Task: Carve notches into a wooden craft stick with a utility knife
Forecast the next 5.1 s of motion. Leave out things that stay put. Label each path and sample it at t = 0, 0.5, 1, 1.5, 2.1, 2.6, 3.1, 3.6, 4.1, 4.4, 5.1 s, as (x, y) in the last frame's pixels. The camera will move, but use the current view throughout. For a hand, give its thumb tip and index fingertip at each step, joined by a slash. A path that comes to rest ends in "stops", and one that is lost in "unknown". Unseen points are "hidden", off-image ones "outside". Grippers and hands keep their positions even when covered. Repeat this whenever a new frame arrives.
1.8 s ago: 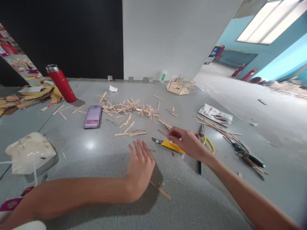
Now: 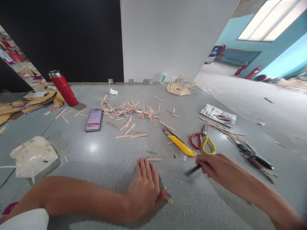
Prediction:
black pen: (193, 170) (157, 146) (71, 159) (34, 143) (116, 94) (123, 85) (158, 145) (158, 145) (158, 147) (156, 144) (154, 144)
short wooden craft stick: (154, 160) (154, 159) hidden hidden (154, 159) (153, 159) (146, 160) stops
whitish plastic bag: (34, 157) (34, 157) (37, 156) (16, 157) (16, 151) (16, 151) (16, 151) (16, 151) hidden hidden hidden
crumpled white paper scrap: (114, 91) (114, 91) (114, 91) (114, 91) (114, 91) (129, 81) (134, 86) stops
left hand: (166, 189)/(152, 165) (165, 189)/(152, 165) (162, 189)/(151, 172) (159, 194)/(158, 183) (168, 189)/(153, 165) (167, 190)/(153, 165) (163, 190)/(152, 164) (161, 187)/(151, 170) stops
right hand: (199, 162)/(197, 168) (164, 148)/(158, 146) (80, 154)/(80, 153) (52, 143)/(40, 143) (119, 93)/(121, 90) (125, 93)/(126, 93) (145, 153)/(149, 155) (144, 151)/(152, 159) stops

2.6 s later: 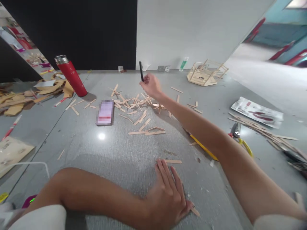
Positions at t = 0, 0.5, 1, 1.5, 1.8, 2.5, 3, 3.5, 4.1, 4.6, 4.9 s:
black pen: (141, 72) (197, 158) (192, 157) (197, 162) (192, 156) stops
short wooden craft stick: (173, 162) (164, 161) stops
crumpled white paper scrap: (145, 67) (149, 72) stops
left hand: (191, 200)/(173, 168) (186, 198)/(173, 167) (184, 195)/(171, 174) stops
right hand: (140, 82)/(140, 82) (166, 157)/(170, 158) (164, 153)/(173, 163) (165, 152)/(176, 161) (163, 151)/(174, 161) (163, 152)/(174, 160) (163, 153)/(174, 162) stops

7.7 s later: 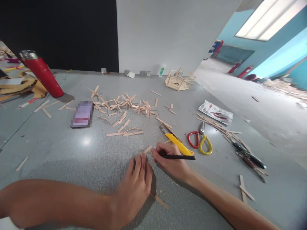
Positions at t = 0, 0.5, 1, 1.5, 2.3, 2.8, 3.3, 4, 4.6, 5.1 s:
black pen: (177, 157) (177, 160) (173, 157) (170, 157) (170, 156) stops
short wooden craft stick: (148, 150) (149, 163) (147, 160) (145, 159) (143, 159) (144, 159) (145, 160) stops
left hand: (148, 180)/(149, 163) (149, 186)/(152, 171) (147, 184)/(149, 167) (148, 185)/(150, 168) (150, 189)/(152, 168) (149, 187)/(150, 169) stops
right hand: (151, 149)/(160, 160) (150, 154)/(159, 162) (148, 154)/(156, 163) (145, 153)/(154, 162) (145, 152)/(155, 162) (145, 153)/(155, 163) (145, 153)/(155, 162) (146, 154)/(156, 162) stops

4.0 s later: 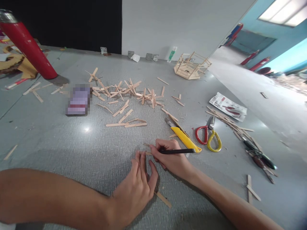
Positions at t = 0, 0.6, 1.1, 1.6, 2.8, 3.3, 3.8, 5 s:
black pen: (177, 151) (178, 150) (178, 150) (178, 149) (175, 150) (175, 150) (176, 151) (181, 145)
left hand: (149, 182)/(151, 162) (149, 182)/(151, 162) (149, 182)/(152, 162) (149, 181)/(152, 161) (149, 183)/(151, 161) (149, 183)/(152, 162) (150, 183)/(152, 162) (148, 176)/(152, 159)

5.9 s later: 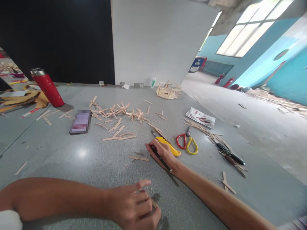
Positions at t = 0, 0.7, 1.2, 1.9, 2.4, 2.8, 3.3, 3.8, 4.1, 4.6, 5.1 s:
yellow utility knife: (168, 146) (168, 146) (168, 146) (164, 141) (177, 140) (171, 149) (173, 156) (176, 158) (176, 160) (175, 163) (176, 164)
black pen: (161, 159) (155, 160) (179, 132) (170, 131) stops
left hand: (153, 220)/(159, 212) (153, 209)/(155, 204) (148, 186)/(149, 161) (149, 188)/(151, 164) (150, 187)/(153, 166) (149, 188)/(153, 163) (147, 181)/(150, 161) (147, 180)/(151, 160) (147, 180)/(151, 159) stops
right hand: (147, 147)/(150, 150) (145, 146)/(143, 147) (182, 129)/(176, 126) (163, 135)/(157, 134) (163, 134)/(156, 136) (152, 147)/(150, 152) (149, 154)/(151, 157) (147, 153)/(150, 153) (146, 153)/(151, 157) (146, 154)/(151, 160) (146, 154)/(150, 161)

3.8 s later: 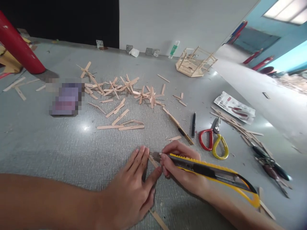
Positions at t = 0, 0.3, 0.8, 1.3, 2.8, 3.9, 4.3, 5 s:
yellow utility knife: (209, 172) (206, 175) (203, 179) (204, 180) (202, 176) (207, 179) (204, 176) (202, 183)
left hand: (154, 190)/(163, 164) (155, 190)/(162, 163) (155, 189)/(161, 164) (154, 187)/(160, 163) (150, 181)/(156, 162) stops
right hand: (159, 156)/(162, 155) (157, 155)/(163, 161) (157, 155)/(162, 165) (156, 155)/(162, 166) (156, 154)/(163, 165) (157, 157)/(167, 169) stops

